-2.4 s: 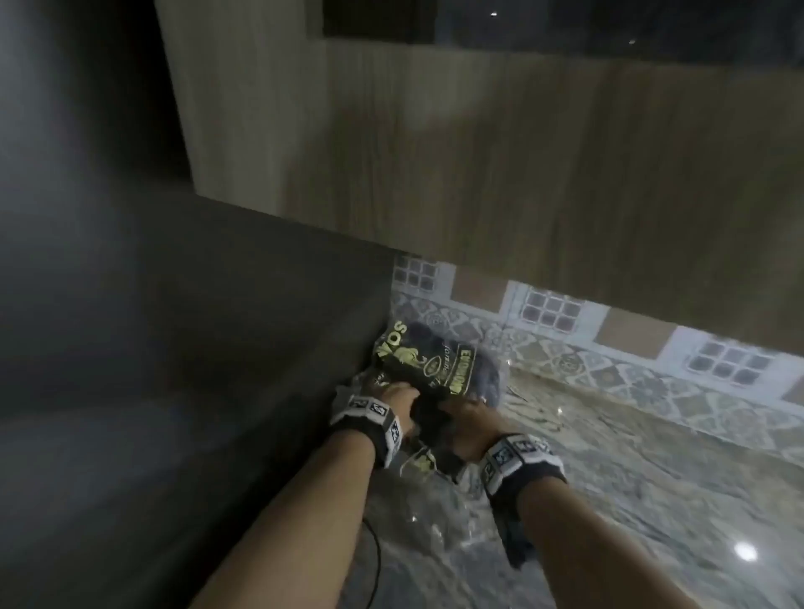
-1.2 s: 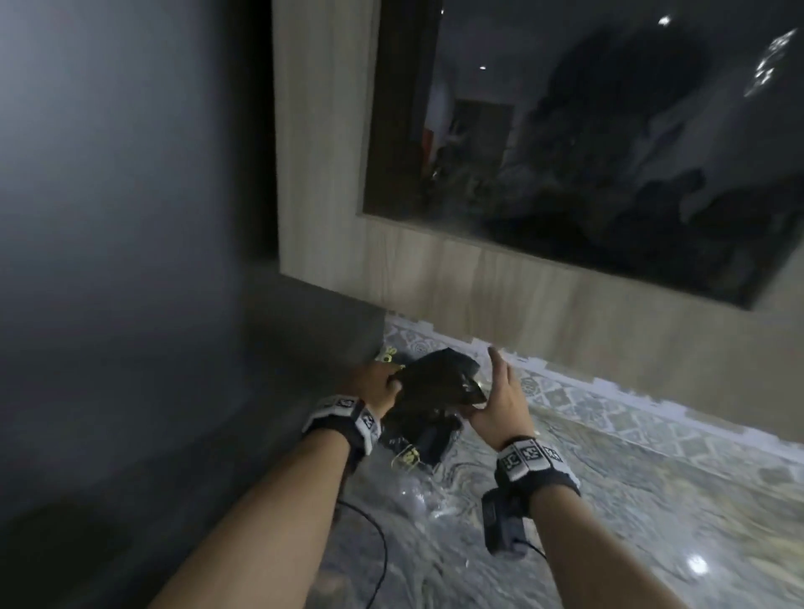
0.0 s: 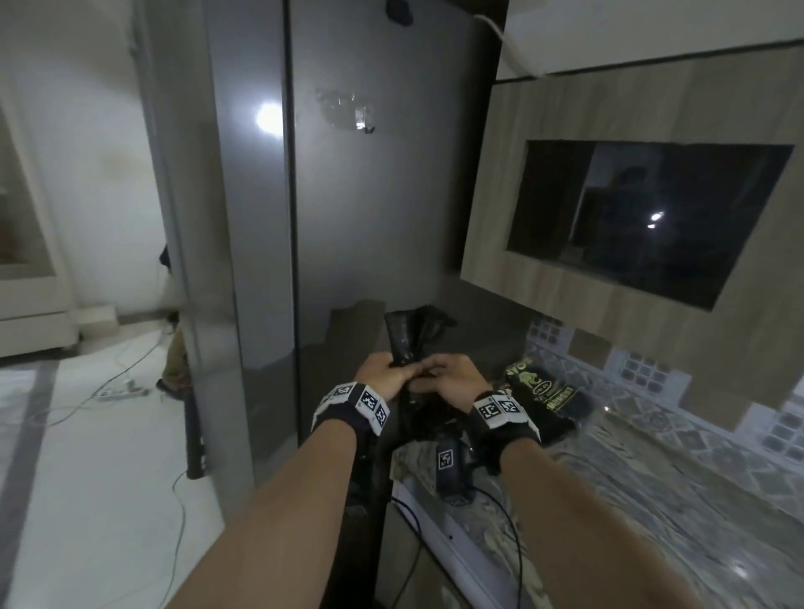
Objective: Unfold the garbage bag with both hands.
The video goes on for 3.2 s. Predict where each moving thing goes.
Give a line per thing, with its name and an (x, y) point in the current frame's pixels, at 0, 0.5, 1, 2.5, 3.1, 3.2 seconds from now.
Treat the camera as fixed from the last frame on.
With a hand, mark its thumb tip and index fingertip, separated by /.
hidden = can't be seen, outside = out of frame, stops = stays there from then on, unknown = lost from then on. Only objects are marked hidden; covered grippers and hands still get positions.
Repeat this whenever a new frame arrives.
black garbage bag: (404, 396) (389, 401) (384, 463) (383, 468) (367, 516) (365, 525)
left hand: (426, 367)/(418, 374) (355, 401)/(343, 397) (411, 409)/(400, 419) (341, 417)/(340, 407) (345, 486)/(338, 486) (345, 503)/(338, 504)
right hand: (411, 394)/(413, 380) (454, 384)/(443, 390) (407, 412)/(406, 412) (434, 411)/(424, 409) (402, 487)/(408, 482) (399, 501)/(402, 500)

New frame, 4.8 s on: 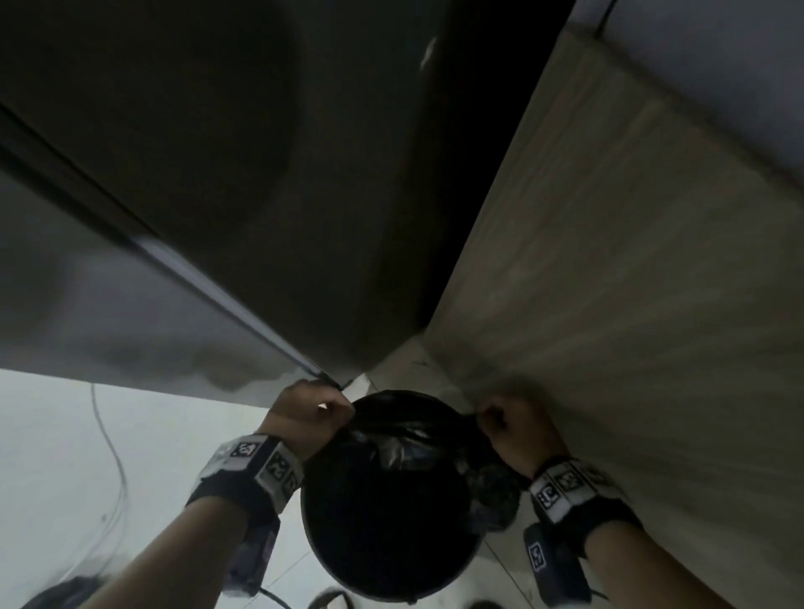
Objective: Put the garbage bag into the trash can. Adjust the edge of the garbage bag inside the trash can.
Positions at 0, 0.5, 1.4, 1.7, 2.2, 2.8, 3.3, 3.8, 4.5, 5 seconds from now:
black garbage bag: (408, 452) (405, 452) (394, 506) (406, 449) (402, 477) (399, 479) (410, 480) (408, 481) (404, 479) (397, 488)
round black trash can: (394, 500) (394, 500) (394, 500) (412, 479) (409, 473) stops
left hand: (356, 413)/(356, 422) (337, 402)/(349, 401) (300, 507)/(297, 516) (345, 443)/(341, 410) outside/(325, 598) outside/(333, 604) (325, 433)/(324, 429) (350, 390)/(339, 382) (380, 518)/(375, 491) (388, 516)/(392, 441)
right hand: (484, 419)/(479, 422) (466, 412)/(471, 414) (471, 483)/(490, 514) (479, 440)/(499, 424) (516, 573)/(515, 582) (517, 608)/(516, 608) (489, 437)/(482, 425) (457, 391)/(470, 373) (446, 515)/(457, 509) (400, 474)/(402, 402)

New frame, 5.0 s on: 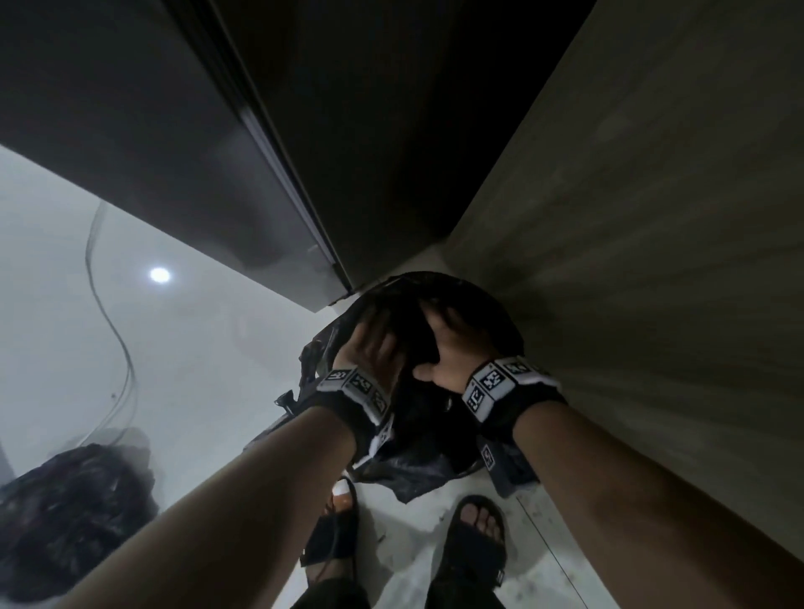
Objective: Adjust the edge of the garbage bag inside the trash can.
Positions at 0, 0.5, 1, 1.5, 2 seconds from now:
black garbage bag: (412, 383) (424, 391) (423, 404) (435, 366) (444, 318)
round black trash can: (418, 373) (428, 385) (425, 394) (442, 357) (449, 305)
left hand: (401, 408)/(409, 339) (398, 388)/(363, 288) (368, 481)/(330, 345) (383, 442)/(356, 312) (385, 388)/(355, 262)
right hand: (416, 370)/(422, 300) (460, 362)/(482, 305) (489, 471)/(515, 352) (494, 441)/(540, 322) (499, 382)/(539, 279)

